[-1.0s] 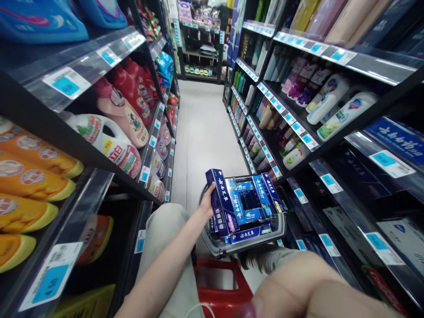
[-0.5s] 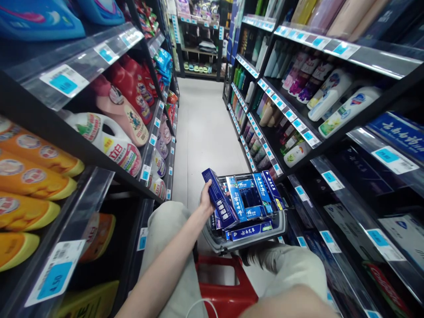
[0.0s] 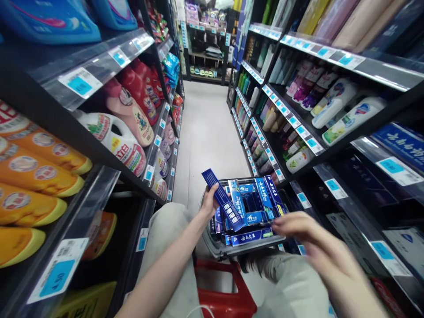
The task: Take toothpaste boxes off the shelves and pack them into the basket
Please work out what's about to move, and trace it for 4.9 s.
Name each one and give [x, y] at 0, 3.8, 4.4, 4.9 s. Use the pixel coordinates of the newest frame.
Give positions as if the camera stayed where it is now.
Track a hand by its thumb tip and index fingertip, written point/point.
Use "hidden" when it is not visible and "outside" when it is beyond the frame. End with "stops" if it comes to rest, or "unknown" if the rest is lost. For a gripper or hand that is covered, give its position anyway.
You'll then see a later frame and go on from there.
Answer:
dark blue toothpaste box: [223, 200] [222, 211] [215, 212] [215, 218]
left hand: [219, 183]/[220, 185] [214, 202]/[212, 197] [213, 202]/[211, 197] [219, 194]/[233, 189]

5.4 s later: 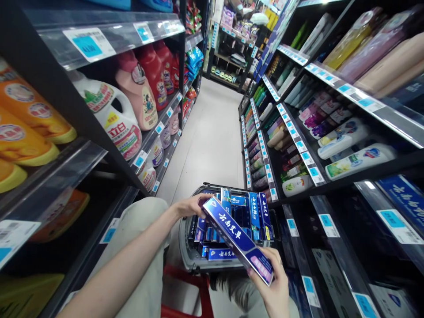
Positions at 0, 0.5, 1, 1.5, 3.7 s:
dark blue toothpaste box: [237, 239] [234, 244] [218, 248] [204, 234] [201, 223]
left hand: [205, 220]/[218, 206] [201, 213]/[214, 199] [211, 203]/[223, 204] [214, 198]/[224, 198] [206, 208]/[199, 202]
right hand: [252, 266]/[256, 252] [247, 273]/[263, 262] [215, 275]/[226, 263] [198, 277]/[189, 265] [254, 245]/[250, 243]

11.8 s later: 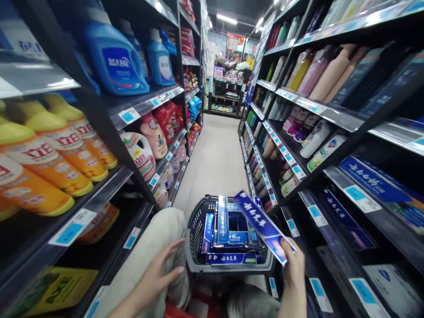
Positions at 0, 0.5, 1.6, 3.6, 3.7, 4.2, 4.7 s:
dark blue toothpaste box: [262, 226] [228, 267] [231, 310] [207, 228] stops
left hand: [181, 263]/[184, 240] [204, 278]/[203, 246] outside/[227, 316] [209, 235]/[204, 233] [208, 235]/[204, 233] [208, 239]/[205, 235] [210, 245]/[207, 243]
right hand: [280, 241]/[279, 242] [254, 258]/[249, 259] [266, 286]/[249, 267] [249, 261]/[257, 254] [249, 260]/[256, 255] [248, 257]/[256, 255] [246, 263]/[250, 252]

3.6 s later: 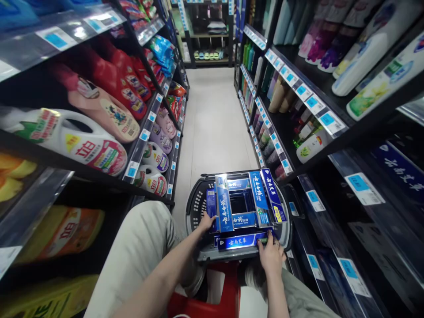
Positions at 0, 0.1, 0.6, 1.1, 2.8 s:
blue toothpaste box with green patch: [243, 241] [244, 241] [244, 241] [240, 241] [228, 272]
left hand: [215, 215]/[210, 213] [214, 216]/[210, 213] [215, 220]/[211, 216] [216, 227]/[214, 225] [200, 281]/[202, 269]
right hand: [262, 241]/[270, 232] [261, 241]/[270, 233] [261, 237]/[269, 232] [259, 243]/[262, 230] [277, 283]/[269, 277]

